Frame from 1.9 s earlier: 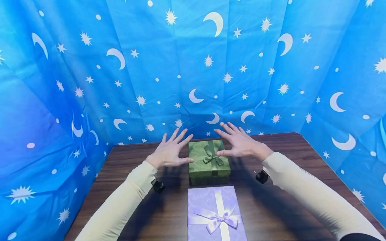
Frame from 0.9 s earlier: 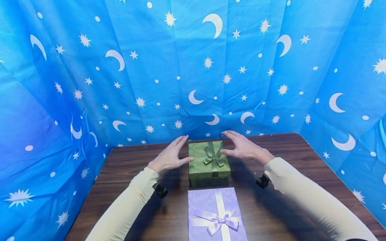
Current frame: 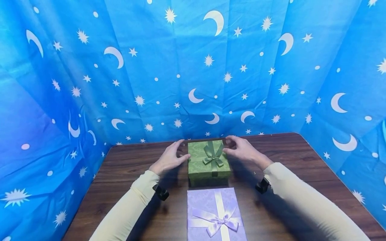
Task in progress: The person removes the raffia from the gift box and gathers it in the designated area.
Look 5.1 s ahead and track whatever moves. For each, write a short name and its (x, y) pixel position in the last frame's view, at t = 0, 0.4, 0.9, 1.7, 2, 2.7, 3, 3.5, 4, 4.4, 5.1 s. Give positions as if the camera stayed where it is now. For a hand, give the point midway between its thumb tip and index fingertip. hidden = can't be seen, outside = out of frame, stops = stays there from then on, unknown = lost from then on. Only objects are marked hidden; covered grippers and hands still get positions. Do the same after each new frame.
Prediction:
green gift box lid with ribbon bow: (209, 158) (209, 158) (209, 158) (209, 158) (208, 158) (208, 157) (208, 158) (208, 157) (208, 155) (208, 153) (208, 149)
left hand: (190, 147) (191, 148) (191, 148) (192, 151) (193, 153) (193, 154) (193, 154) (192, 152) (192, 150) (191, 148) (191, 144)
right hand: (227, 144) (227, 144) (228, 146) (228, 149) (227, 151) (227, 153) (226, 152) (226, 150) (227, 149) (227, 147) (229, 142)

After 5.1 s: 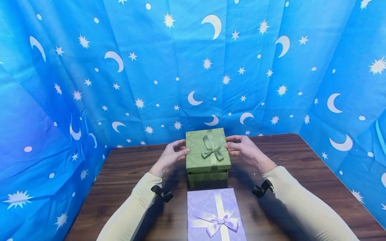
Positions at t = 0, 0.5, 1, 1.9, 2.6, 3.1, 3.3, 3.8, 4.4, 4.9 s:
green gift box lid with ribbon bow: (207, 150) (207, 145) (207, 143) (205, 142) (206, 141) (205, 143) (206, 145) stops
right hand: (228, 143) (228, 139) (229, 137) (229, 137) (230, 138) (231, 142) (233, 143) (233, 146) (233, 149) (236, 138)

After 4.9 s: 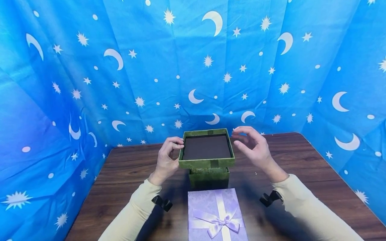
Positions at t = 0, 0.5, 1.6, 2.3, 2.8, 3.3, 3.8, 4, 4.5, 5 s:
green gift box lid with ribbon bow: (207, 148) (207, 147) (208, 148) (210, 148) (210, 150) (203, 148) (193, 144) (190, 143) (183, 146) (174, 150)
left hand: (188, 151) (188, 151) (190, 150) (183, 142) (189, 146) (183, 144) (174, 141) (171, 141) (166, 143) (159, 148)
right hand: (238, 138) (233, 134) (230, 141) (233, 141) (231, 142) (226, 141) (215, 135) (211, 135) (206, 139) (196, 143)

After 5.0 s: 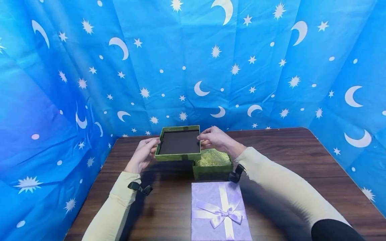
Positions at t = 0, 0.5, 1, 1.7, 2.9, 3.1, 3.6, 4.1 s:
green gift box lid with ribbon bow: (179, 143) (171, 145) (165, 150) (165, 155) (162, 162) (161, 163) (158, 164) (162, 165)
left hand: (164, 140) (156, 142) (151, 146) (149, 152) (149, 157) (149, 157) (149, 159) (151, 161)
right hand: (201, 137) (192, 140) (187, 144) (186, 148) (183, 153) (182, 153) (182, 157) (184, 159)

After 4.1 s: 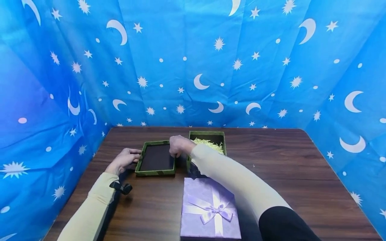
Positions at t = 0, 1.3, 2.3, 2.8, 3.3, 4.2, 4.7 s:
left hand: (145, 154) (146, 151) (180, 141) (192, 146) (196, 149) stops
right hand: (179, 154) (177, 148) (193, 146) (197, 150) (202, 152) (202, 155) (202, 156)

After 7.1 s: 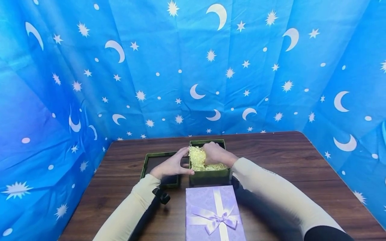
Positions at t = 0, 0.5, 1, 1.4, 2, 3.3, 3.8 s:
bunch of pale yellow raffia: (201, 159) (204, 157) (204, 155) (205, 154) (208, 151) (226, 141) (238, 143)
right hand: (208, 161) (209, 156) (211, 153) (209, 151) (210, 144) (230, 138) (242, 138)

